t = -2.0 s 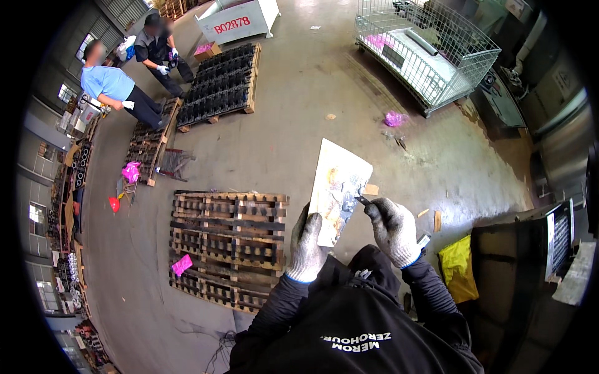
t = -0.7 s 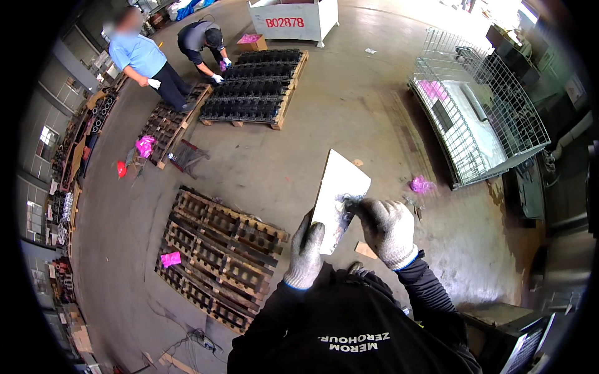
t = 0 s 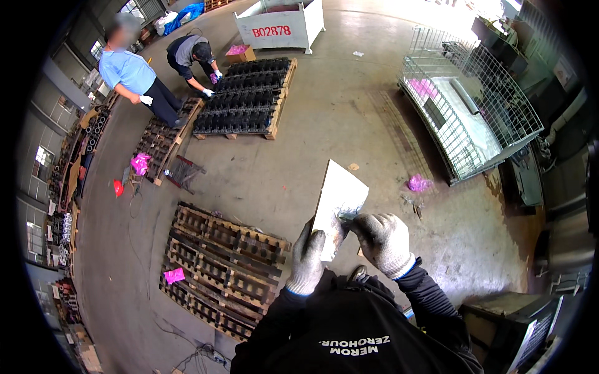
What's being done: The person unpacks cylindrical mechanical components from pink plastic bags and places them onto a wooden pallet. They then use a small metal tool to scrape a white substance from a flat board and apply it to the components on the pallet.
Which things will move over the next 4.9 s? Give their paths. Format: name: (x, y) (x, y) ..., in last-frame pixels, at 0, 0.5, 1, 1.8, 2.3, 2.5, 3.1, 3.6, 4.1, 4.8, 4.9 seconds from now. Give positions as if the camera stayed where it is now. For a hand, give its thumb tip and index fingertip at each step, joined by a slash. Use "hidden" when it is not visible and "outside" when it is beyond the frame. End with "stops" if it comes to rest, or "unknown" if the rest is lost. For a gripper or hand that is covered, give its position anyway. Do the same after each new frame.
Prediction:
flat wooden board with gray paste: (338, 206) (338, 206) (334, 203) (328, 198) (325, 199) (326, 200) (316, 198) (309, 192) (285, 176) (241, 124) (236, 128)
small metal scraper blade: (346, 221) (353, 208) (356, 210) (340, 212) (332, 208) (337, 205) (326, 206) (324, 197) (290, 183) (254, 119) (241, 121)
left hand: (320, 232)/(326, 216) (321, 231)/(326, 216) (318, 228)/(322, 214) (310, 223)/(317, 209) (308, 226)/(315, 212) (308, 225)/(315, 212) (302, 225)/(306, 211) (298, 215)/(298, 201) (286, 194)/(286, 182) (241, 137)/(239, 133) (242, 142)/(239, 141)
right hand: (361, 229)/(360, 224) (365, 222)/(363, 215) (366, 216)/(364, 211) (354, 219)/(352, 212) (346, 218)/(344, 213) (349, 216)/(346, 209) (341, 214)/(338, 208) (336, 200)/(335, 198) (294, 185)/(296, 179) (260, 112)/(259, 116) (248, 114)/(246, 117)

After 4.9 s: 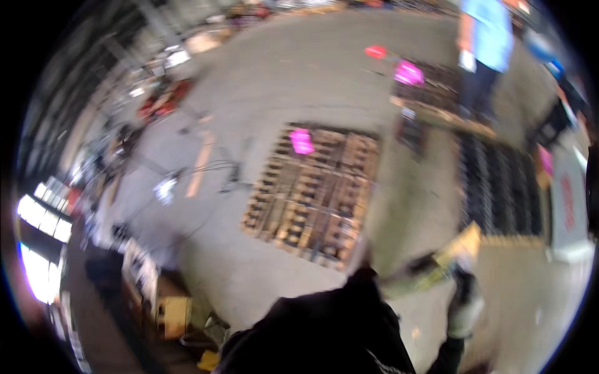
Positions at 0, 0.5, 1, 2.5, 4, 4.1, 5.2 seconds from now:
flat wooden board with gray paste: (452, 256) (476, 224) (489, 182) (516, 137) (512, 144) (512, 140) (512, 137)
small metal scraper blade: (457, 269) (484, 231) (494, 185) (518, 139) (516, 142) (514, 141) (517, 138)
left hand: (431, 272)/(438, 259) (460, 224)/(461, 220) (476, 176)/(477, 180) (506, 127)/(507, 135) (500, 137)/(503, 141) (500, 133)/(503, 138) (500, 126)/(503, 136)
right hand: (463, 280)/(460, 275) (483, 241)/(486, 237) (496, 193)/(497, 190) (521, 145)/(522, 142) (518, 149)/(520, 145) (517, 148)/(518, 145) (519, 145)/(521, 140)

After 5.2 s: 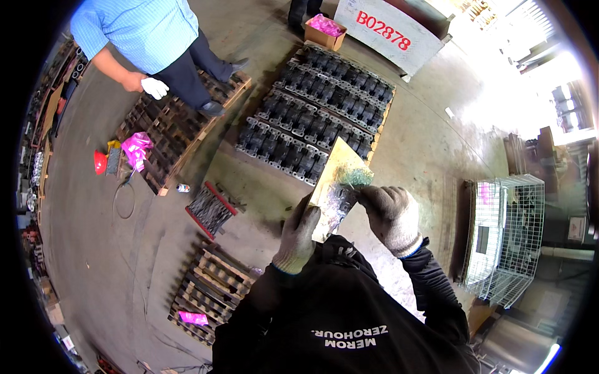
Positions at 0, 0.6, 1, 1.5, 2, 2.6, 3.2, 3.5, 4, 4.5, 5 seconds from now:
flat wooden board with gray paste: (338, 187) (336, 185) (336, 184) (335, 184) (337, 188) (336, 191) (327, 189) (326, 189) (282, 188) (271, 206) (268, 197)
small metal scraper blade: (354, 191) (351, 191) (346, 186) (349, 188) (351, 197) (354, 206) (358, 215) (361, 197) (364, 224) (329, 226) (291, 226)
left hand: (314, 207)/(321, 193) (312, 207)/(320, 192) (311, 204)/(319, 190) (310, 205)/(316, 191) (307, 201)/(326, 190) (304, 202)/(326, 194) (297, 202)/(318, 194) (296, 205)/(314, 194) (256, 209)/(269, 195) (249, 214)/(260, 210) (258, 195)/(258, 201)
right hand: (367, 203)/(365, 194) (367, 205)/(361, 193) (363, 201)/(360, 191) (366, 206)/(357, 190) (369, 212)/(357, 200) (377, 220)/(363, 211) (369, 228)/(367, 214) (368, 205)/(361, 209) (369, 228)/(363, 228) (335, 231)/(333, 233) (292, 228)/(290, 232)

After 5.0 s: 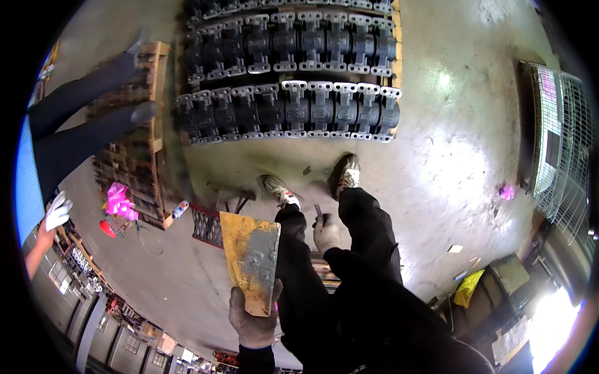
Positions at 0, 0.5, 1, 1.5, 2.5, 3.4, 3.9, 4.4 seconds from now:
flat wooden board with gray paste: (253, 260) (258, 186) (289, 115) (302, 116) (296, 117) (286, 118) (278, 119) (279, 118)
small metal scraper blade: (318, 212) (313, 267) (363, 96) (345, 118) (316, 122) (348, 120) (355, 107) (353, 106)
left hand: (232, 291)/(243, 270) (234, 207)/(243, 193) (266, 138)/(274, 124) (286, 136)/(291, 120) (288, 140)/(286, 125) (276, 143)/(277, 126) (268, 146)/(267, 127) (269, 146)/(267, 127)
right hand: (320, 217)/(321, 221) (312, 273)/(313, 271) (367, 105)/(369, 100) (352, 127)/(352, 117) (328, 133)/(324, 123) (352, 128)/(351, 121) (360, 120)/(359, 109) (358, 119)/(357, 108)

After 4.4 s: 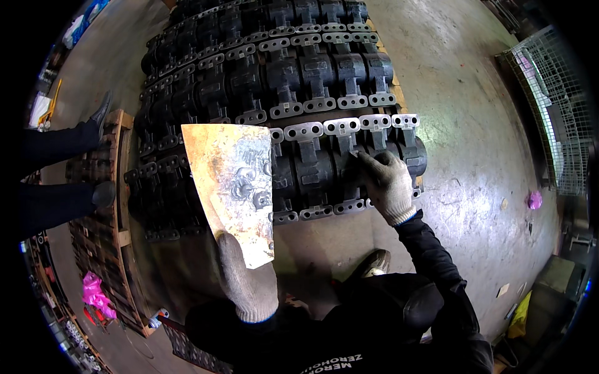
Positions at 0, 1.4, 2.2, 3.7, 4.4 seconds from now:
flat wooden board with gray paste: (235, 187) (238, 188) (237, 189) (144, 207) (139, 189)
small metal scraper blade: (355, 154) (355, 155) (357, 153) (307, 193) outside
left hand: (220, 240)/(219, 207) (223, 242)/(221, 208) (222, 247)/(223, 207) (138, 261)/(141, 220) (126, 218)/(134, 192)
right hand: (367, 172)/(363, 155) (368, 173)/(362, 158) (368, 173)/(363, 156) (332, 200)/(319, 187) outside

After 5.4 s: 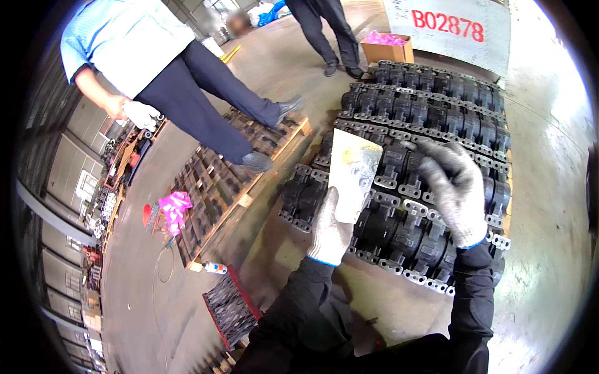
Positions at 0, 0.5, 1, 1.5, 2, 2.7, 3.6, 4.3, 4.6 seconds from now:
flat wooden board with gray paste: (353, 174) (353, 173) (333, 175) (331, 176) (334, 177) (341, 174) (343, 178) (306, 181) (330, 163)
small metal scraper blade: (409, 145) (371, 174) (407, 203) (420, 247) (401, 247) (394, 225) (447, 123) (513, 109) (547, 120)
left hand: (331, 188)/(346, 174) (330, 190)/(342, 175) (312, 192)/(323, 176) (308, 193)/(318, 177) (311, 194)/(321, 178) (318, 192)/(331, 178) (325, 188)/(338, 180) (287, 197)/(297, 179) (306, 184)/(317, 163)
right hand: (428, 164)/(425, 146) (387, 189)/(384, 176) (420, 218)/(417, 206) (425, 259)/(423, 245) (416, 263)/(408, 247) (402, 242)/(396, 226) (459, 152)/(461, 129) (522, 140)/(523, 118) (540, 151)/(547, 131)

